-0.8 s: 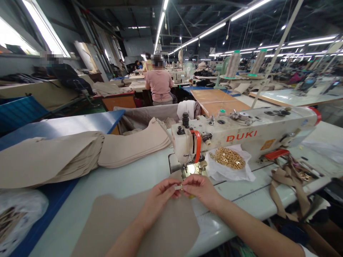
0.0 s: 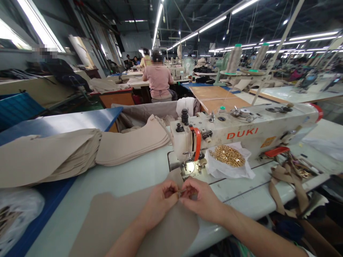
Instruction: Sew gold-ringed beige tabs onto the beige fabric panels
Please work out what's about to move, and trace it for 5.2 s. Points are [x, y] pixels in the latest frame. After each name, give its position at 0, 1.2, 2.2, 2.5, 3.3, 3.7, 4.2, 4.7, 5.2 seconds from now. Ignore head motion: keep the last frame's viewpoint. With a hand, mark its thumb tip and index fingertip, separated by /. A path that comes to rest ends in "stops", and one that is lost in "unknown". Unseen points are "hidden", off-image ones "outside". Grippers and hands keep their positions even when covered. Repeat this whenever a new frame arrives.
beige fabric panel: [129, 220] [129, 220] [131, 225] [131, 226] [134, 226] stops
small beige tab with gold ring: [179, 193] [180, 190] [178, 184] [179, 183] [182, 184] [184, 187] stops
left hand: [177, 195]/[177, 196] [182, 190]/[174, 191] [174, 192]/[177, 181] [176, 190]/[179, 186] [180, 184]/[183, 188] [181, 185]/[184, 188] stops
right hand: [182, 200]/[183, 196] [184, 191]/[183, 190] [184, 186]/[184, 188] [184, 185]/[183, 188] [194, 190]/[192, 193] [188, 201]/[188, 200] [185, 202]/[184, 201] stops

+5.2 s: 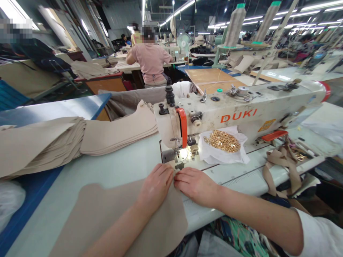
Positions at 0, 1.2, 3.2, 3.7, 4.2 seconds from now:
beige fabric panel: [122, 213] [131, 192] [135, 180] [133, 182] [125, 196]
small beige tab with gold ring: [174, 175] [178, 157] [176, 158] [177, 157] [173, 165]
left hand: [173, 172]/[176, 176] [177, 161]/[181, 160] [174, 162]/[178, 158] [175, 160]/[179, 156] [171, 169]/[176, 162]
right hand: [177, 188]/[176, 187] [180, 167]/[180, 167] [180, 167]/[180, 168] [180, 167]/[180, 167] [178, 177]/[177, 176]

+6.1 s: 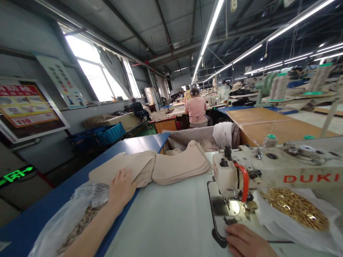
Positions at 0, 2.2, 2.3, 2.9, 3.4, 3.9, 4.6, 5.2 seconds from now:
beige fabric panel: [122, 167] [187, 246] [187, 234] [181, 238] stops
small beige tab: hidden hidden [201, 240] [217, 218] [220, 215] [221, 212] [226, 222] [230, 231]
small gold ring: hidden hidden hidden hidden hidden [263, 185] [232, 222] [229, 231]
right hand: [231, 247]/[225, 242] outside [226, 256]/[212, 237] [258, 208]/[254, 210] [262, 189]/[258, 191] [265, 188]/[261, 190] [234, 227]/[233, 226] [228, 233]/[227, 227]

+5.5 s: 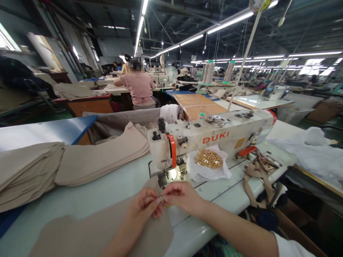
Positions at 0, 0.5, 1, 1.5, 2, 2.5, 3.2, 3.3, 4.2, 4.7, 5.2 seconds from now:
beige fabric panel: [105, 232] [105, 232] [105, 232] [105, 232] [105, 232] [105, 232] [104, 256] [105, 256] [108, 253] [108, 249] [110, 247]
small beige tab: [162, 199] [158, 203] [160, 206] [162, 200] [161, 202] [166, 202] [162, 192] [164, 192] [166, 196] stops
small gold ring: [162, 199] [160, 201] [159, 206] [160, 201] [159, 203] [163, 204] [159, 194] [161, 194] hidden hidden hidden
left hand: [162, 199]/[157, 201] [163, 200]/[160, 204] [159, 209]/[156, 210] [160, 205]/[156, 206] [159, 204]/[154, 206] [154, 203]/[155, 191] [160, 206]/[162, 193] [161, 201]/[164, 197] [162, 195]/[165, 200] stops
right hand: [162, 200]/[162, 197] [160, 202]/[162, 199] [164, 209]/[163, 210] [165, 202]/[165, 204] [164, 203]/[164, 199] [170, 203]/[170, 205] [165, 194]/[166, 199] [166, 195]/[166, 199] [179, 213]/[176, 213] [167, 215]/[168, 215] [168, 214]/[169, 216]

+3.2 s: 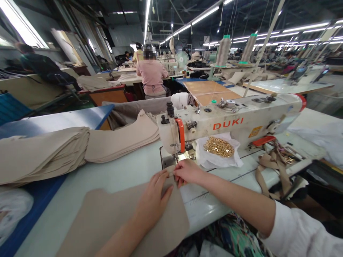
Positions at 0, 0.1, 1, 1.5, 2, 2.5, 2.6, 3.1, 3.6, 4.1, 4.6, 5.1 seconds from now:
beige fabric panel: [123, 217] [124, 217] [128, 213] [129, 210] [131, 207] [131, 206] [131, 205] [132, 203] [143, 182] [144, 182] [139, 191] [138, 191]
small beige tab: [172, 173] [173, 174] [175, 177] [175, 179] [175, 179] [174, 178] [174, 177] [176, 173] [178, 161] stops
left hand: [170, 185]/[171, 174] [170, 181]/[173, 178] [172, 176]/[174, 181] [172, 176]/[175, 180] [173, 176]/[176, 179] [174, 176]/[176, 179] [174, 177]/[176, 179] [174, 175]/[177, 177] [177, 162]/[180, 163] [177, 161]/[179, 162] [176, 163]/[179, 163] [175, 167]/[178, 163]
right hand: [175, 176]/[175, 179] [175, 176]/[175, 179] [187, 192]/[184, 192] [176, 193]/[177, 193] [177, 193]/[178, 194] [177, 192]/[176, 190] [177, 189]/[175, 186] [178, 184]/[178, 182] [181, 170]/[181, 171] [182, 169]/[180, 170] [182, 172]/[179, 170] [182, 176]/[180, 175]

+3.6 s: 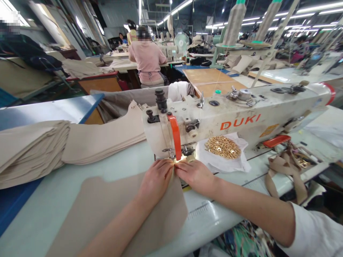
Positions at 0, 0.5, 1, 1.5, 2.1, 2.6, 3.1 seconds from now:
beige fabric panel: [121, 207] [123, 206] [116, 217] [115, 216] [115, 210] stops
right hand: [177, 174]/[178, 175] [179, 172]/[177, 173] [179, 176]/[176, 173] [178, 181]/[177, 180] [178, 179]/[176, 178] stops

